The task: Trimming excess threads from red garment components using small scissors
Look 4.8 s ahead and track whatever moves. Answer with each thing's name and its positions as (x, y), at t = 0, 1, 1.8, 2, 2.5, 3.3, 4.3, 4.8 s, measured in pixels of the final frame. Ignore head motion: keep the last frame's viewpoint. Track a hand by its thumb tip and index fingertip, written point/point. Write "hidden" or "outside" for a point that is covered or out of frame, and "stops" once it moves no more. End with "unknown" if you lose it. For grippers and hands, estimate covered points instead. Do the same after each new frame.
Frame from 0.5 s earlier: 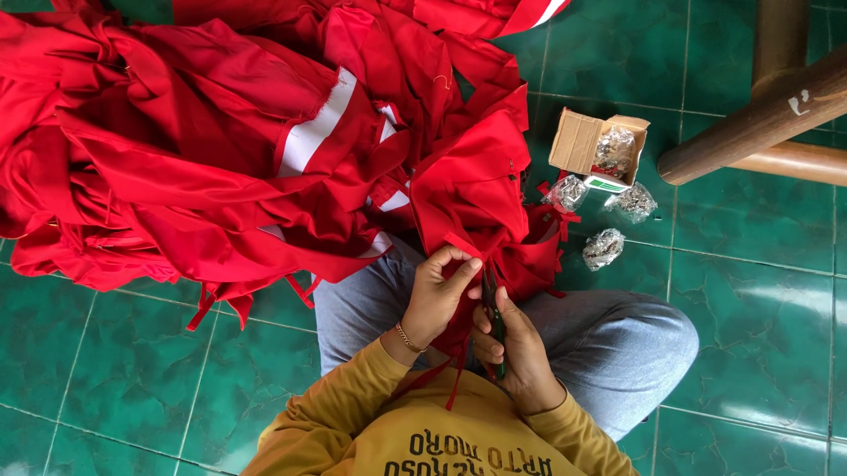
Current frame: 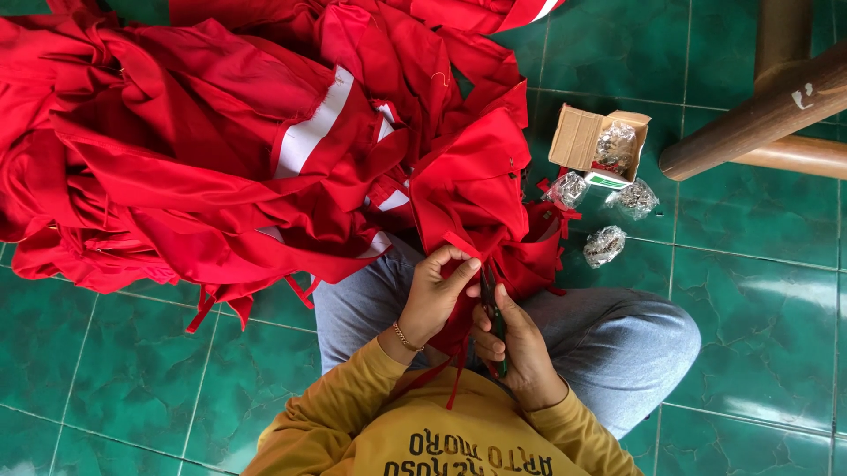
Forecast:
small dark thread scissors: (492, 309) (508, 273) (498, 284) (489, 318) (490, 319) (492, 319) (495, 320) (517, 295)
right hand: (501, 287)/(470, 292) (472, 281)/(481, 266) (476, 289)/(496, 275) (492, 307)/(470, 290) (492, 296)/(468, 291) (490, 291)/(475, 286) (492, 294)/(480, 293) (486, 296)/(495, 278)

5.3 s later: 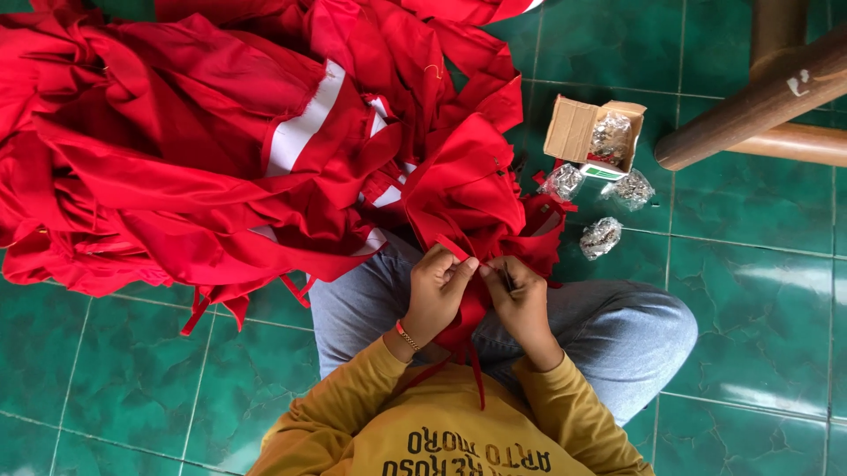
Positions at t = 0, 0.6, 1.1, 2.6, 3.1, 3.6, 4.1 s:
small dark thread scissors: (508, 282) (497, 315) (499, 317) (495, 257) (481, 304) (564, 283) (491, 288)
left hand: (468, 261)/(464, 273) (465, 260)/(465, 272) (474, 263)/(467, 278) (424, 250)/(416, 247) (462, 251)/(456, 238) (483, 279)/(475, 256) (483, 277)/(473, 249)
right hand: (483, 267)/(484, 270) (493, 291)/(474, 294) (488, 286)/(477, 284) (478, 260)/(476, 257) (451, 291)/(457, 288) (558, 296)/(577, 272) (479, 293)/(482, 265)

